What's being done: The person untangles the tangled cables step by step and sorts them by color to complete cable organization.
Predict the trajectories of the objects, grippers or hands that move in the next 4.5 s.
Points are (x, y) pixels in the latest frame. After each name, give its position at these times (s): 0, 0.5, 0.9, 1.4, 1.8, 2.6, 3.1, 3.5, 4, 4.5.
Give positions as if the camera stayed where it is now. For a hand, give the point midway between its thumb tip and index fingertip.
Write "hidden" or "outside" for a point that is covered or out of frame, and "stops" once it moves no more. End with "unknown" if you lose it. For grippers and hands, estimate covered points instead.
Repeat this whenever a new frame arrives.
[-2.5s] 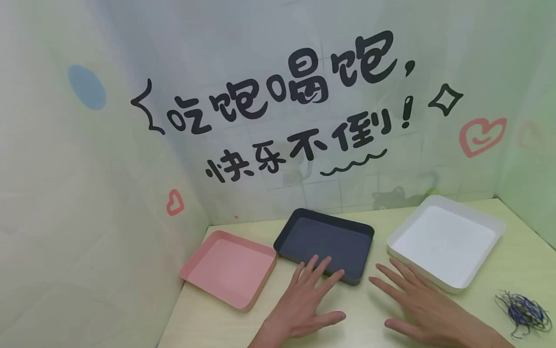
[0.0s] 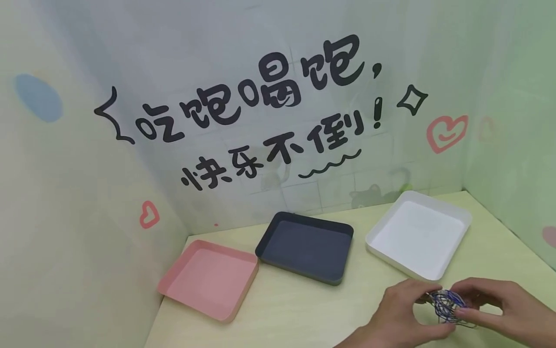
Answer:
tangled bundle of colored wires: (447, 305) (373, 278) (328, 261) (313, 256) (310, 252) (308, 258) (302, 256) (296, 255) (288, 257) (276, 256)
thin brown wire: hidden hidden hidden hidden hidden hidden (329, 251) (329, 249) (335, 244) (357, 216)
left hand: (438, 302) (363, 278) (323, 260) (313, 246) (310, 243) (316, 248) (312, 247) (306, 247) (300, 251) (288, 249)
right hand: (441, 296) (371, 276) (330, 262) (316, 256) (324, 253) (325, 260) (330, 249) (335, 247) (345, 242) (375, 221)

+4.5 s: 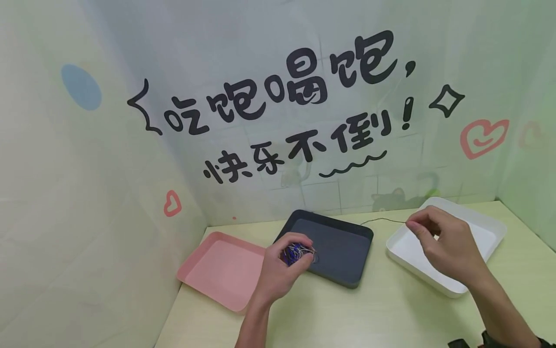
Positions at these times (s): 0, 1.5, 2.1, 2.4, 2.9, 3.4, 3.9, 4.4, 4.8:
tangled bundle of colored wires: (297, 254) (298, 246) (315, 250) (321, 254) (321, 255) (320, 255) (315, 254) (310, 255) (305, 256)
thin brown wire: (382, 219) (425, 240) (427, 249) stops
thin brown wire: hidden hidden hidden hidden (349, 257) (359, 249) (354, 263) (358, 268) (370, 265)
left hand: (307, 248) (303, 233) (320, 239) (326, 242) (329, 246) (328, 247) (323, 247) (320, 250) (316, 252)
right hand: (400, 225) (419, 241) (354, 244) (339, 255) (347, 254) (351, 248) (348, 257) (359, 257) (374, 254)

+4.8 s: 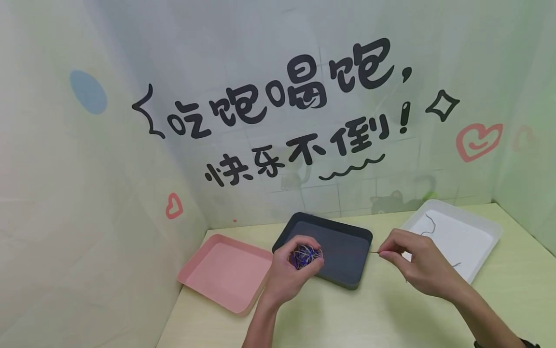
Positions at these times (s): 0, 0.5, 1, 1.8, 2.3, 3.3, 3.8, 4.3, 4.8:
tangled bundle of colored wires: (305, 256) (304, 257) (284, 251) (286, 250) (289, 249) (295, 250) (318, 260) (328, 269) (320, 265)
thin brown wire: (367, 251) (375, 251) (391, 244) (445, 202) (445, 223) (422, 243) stops
left hand: (316, 253) (316, 254) (295, 246) (296, 243) (298, 244) (304, 244) (325, 255) (336, 267) (331, 261)
right hand: (373, 254) (383, 252) (412, 237) (460, 218) (440, 234) (399, 239) (345, 248) (338, 266) (344, 263)

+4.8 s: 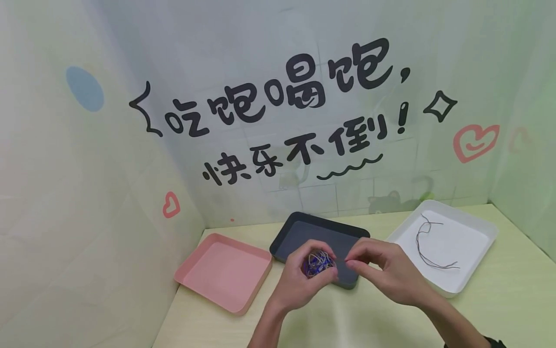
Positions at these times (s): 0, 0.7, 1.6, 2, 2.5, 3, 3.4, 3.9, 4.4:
tangled bundle of colored wires: (318, 264) (303, 259) (280, 251) (278, 250) (268, 247) (274, 249) (278, 250) (282, 251) (287, 250)
thin brown wire: (341, 260) (351, 250) (369, 238) (371, 238) (405, 212) (447, 209) (432, 220) (433, 232) (434, 234)
left hand: (329, 260) (312, 255) (291, 246) (289, 245) (280, 241) (285, 242) (288, 243) (293, 246) (297, 245)
right hand: (342, 262) (363, 248) (387, 239) (392, 239) (425, 218) (453, 215) (437, 225) (423, 258) (421, 251)

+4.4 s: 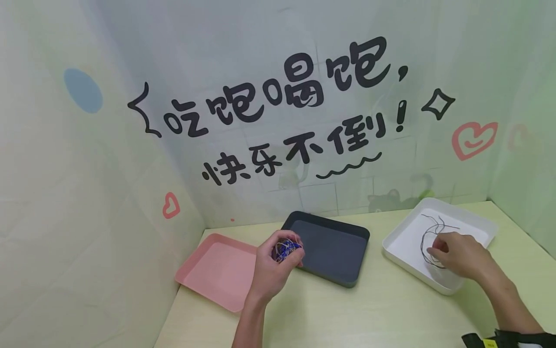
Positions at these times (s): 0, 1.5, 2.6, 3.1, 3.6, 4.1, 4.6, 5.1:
tangled bundle of colored wires: (287, 249) (324, 269) (298, 256) (293, 257) (291, 258) (283, 253) (268, 248) (256, 247)
thin white wire: hidden hidden (339, 246) (344, 245) (347, 235) (346, 234) (340, 224) (342, 226)
left hand: (297, 244) (331, 264) (308, 252) (303, 254) (302, 255) (295, 250) (283, 244) (269, 240)
right hand: (421, 249) (332, 262) (362, 235) (369, 234) (377, 222) (381, 217) (390, 213) (395, 211)

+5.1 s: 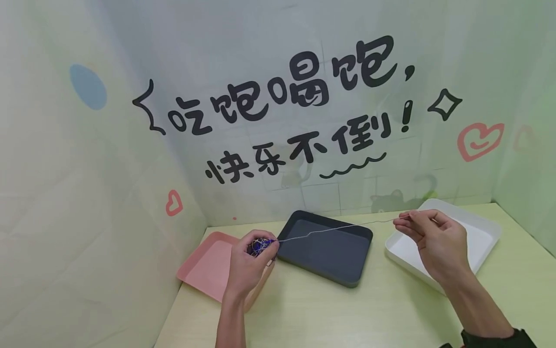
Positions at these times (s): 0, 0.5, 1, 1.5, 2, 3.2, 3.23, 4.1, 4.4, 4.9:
tangled bundle of colored wires: (260, 246) (251, 245) (259, 245) (266, 246) (275, 247) (311, 258) (311, 258) (298, 255) (290, 254) (286, 255)
thin white wire: (346, 226) (347, 215) (332, 231) (334, 232) (332, 236) stops
left hand: (272, 240) (264, 237) (271, 238) (278, 239) (286, 240) (321, 252) (320, 251) (307, 249) (300, 249) (298, 250)
right hand: (400, 212) (393, 209) (352, 243) (348, 257) (337, 256) (328, 256) (329, 255) (340, 251) (350, 246) (360, 249)

